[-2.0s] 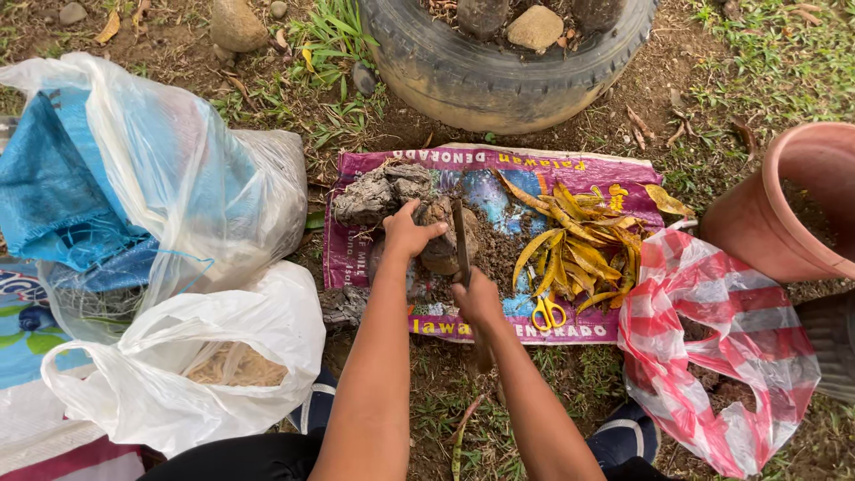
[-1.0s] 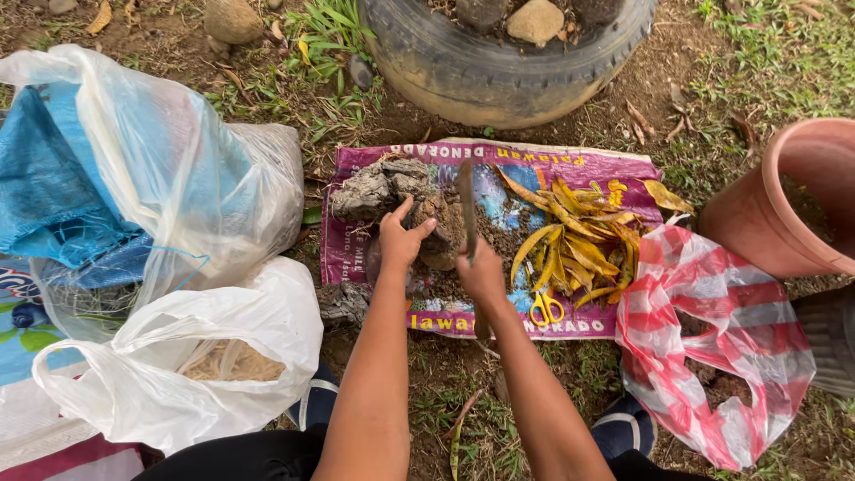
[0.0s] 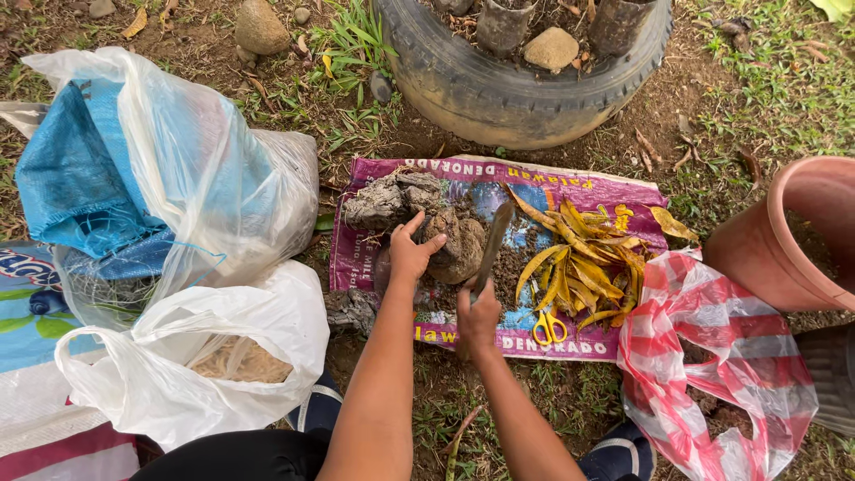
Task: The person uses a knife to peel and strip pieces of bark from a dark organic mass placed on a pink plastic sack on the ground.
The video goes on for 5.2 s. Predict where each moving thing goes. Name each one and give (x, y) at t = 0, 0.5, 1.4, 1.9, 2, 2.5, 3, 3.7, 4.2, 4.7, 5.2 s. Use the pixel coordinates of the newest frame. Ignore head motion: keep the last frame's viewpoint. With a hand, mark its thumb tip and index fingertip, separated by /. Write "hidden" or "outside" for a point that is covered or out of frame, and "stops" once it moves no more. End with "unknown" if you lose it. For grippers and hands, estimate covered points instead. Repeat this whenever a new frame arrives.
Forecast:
long machete knife: (486, 265) (466, 262) (463, 267) (468, 260) (482, 248) (484, 242) (469, 265) (495, 227) (492, 247) (467, 262) (462, 264)
right hand: (463, 291)/(465, 289) (457, 284)/(460, 284) (460, 294)/(459, 295) (467, 280)/(468, 285) (475, 273)/(475, 275) (466, 271)/(466, 271) (467, 296)/(466, 292) (477, 257)/(481, 253) (469, 267)/(469, 271) (456, 293)/(456, 291) (456, 291)/(456, 294)

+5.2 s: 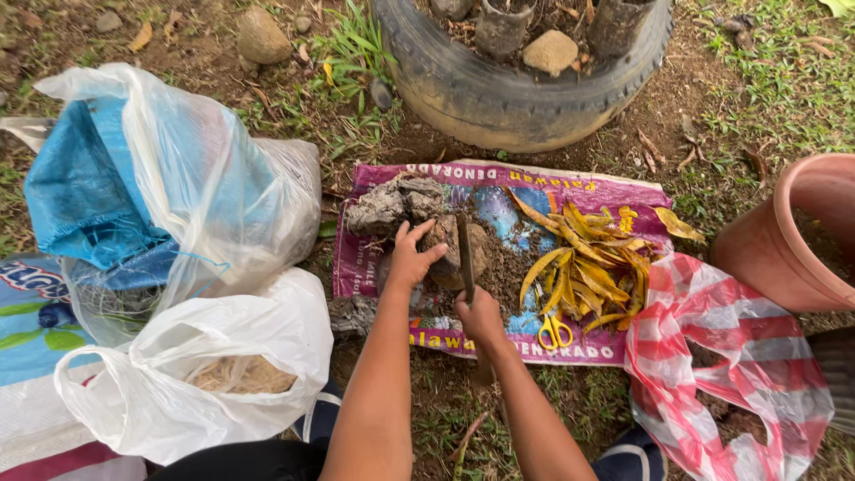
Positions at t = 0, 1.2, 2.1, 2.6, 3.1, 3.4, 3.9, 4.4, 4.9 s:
long machete knife: (466, 271) (466, 282) (481, 274) (467, 275) (504, 235) (467, 272) (472, 268) (466, 276) (475, 272)
left hand: (448, 246)/(432, 219) (447, 248)/(432, 222) (448, 247)/(432, 222) (448, 247)/(433, 223) (451, 252)/(436, 225) (449, 244)/(435, 220) (450, 248)/(435, 223) (452, 247)/(441, 218) (456, 265)/(433, 211)
right hand: (461, 298)/(461, 301) (459, 303)/(462, 300) (462, 293)/(464, 292) (463, 294)/(466, 292) (489, 263)/(493, 257) (461, 297)/(463, 295) (470, 293)/(473, 296) (458, 309)/(460, 307) (472, 306)/(476, 303)

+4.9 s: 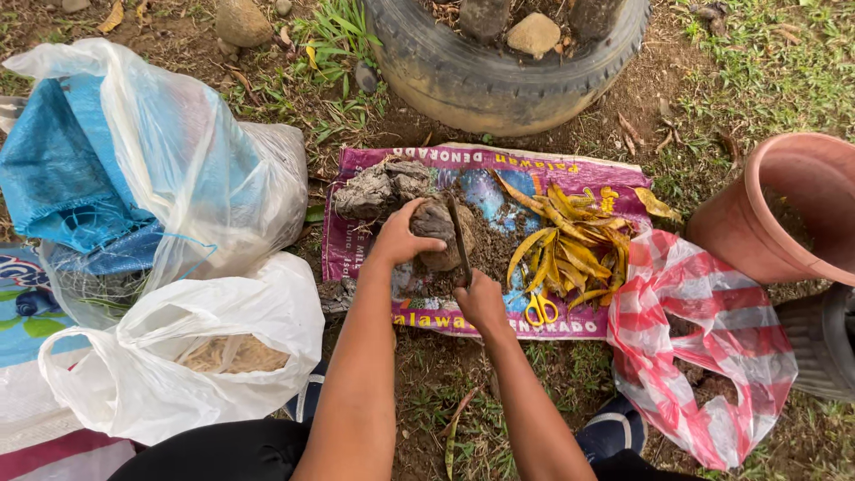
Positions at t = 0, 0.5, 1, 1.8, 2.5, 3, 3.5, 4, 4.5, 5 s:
long machete knife: (462, 254) (459, 242) (457, 244) (472, 237) (469, 220) (488, 223) (465, 251) (463, 254) (460, 259) (495, 204)
right hand: (459, 287)/(464, 284) (457, 273)/(466, 266) (456, 269)/(465, 267) (460, 266)/(466, 262) (462, 255)/(468, 253) (467, 254)/(471, 252) (459, 271)/(465, 272) (457, 284)/(463, 278) (455, 291)/(460, 289) (475, 239)/(480, 235)

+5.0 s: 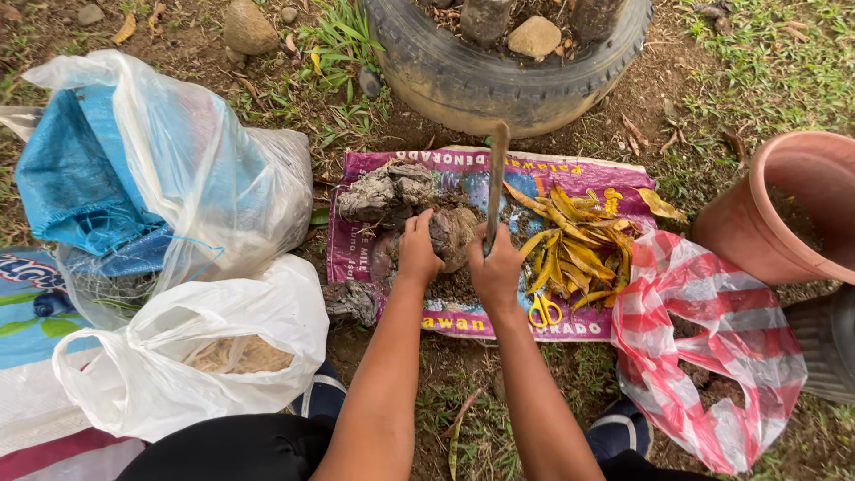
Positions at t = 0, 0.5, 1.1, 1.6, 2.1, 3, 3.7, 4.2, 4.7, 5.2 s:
long machete knife: (493, 207) (475, 220) (460, 248) (462, 247) (463, 259) (458, 251) (486, 225) (462, 253) (463, 257) (466, 260)
right hand: (474, 242)/(479, 238) (460, 251)/(465, 252) (456, 275)/(463, 269) (456, 275)/(458, 271) (463, 293)/(470, 289) (454, 280)/(457, 277) (466, 254)/(466, 254) (458, 269)/(463, 272) (464, 286)/(470, 283) (463, 289)/(469, 285)

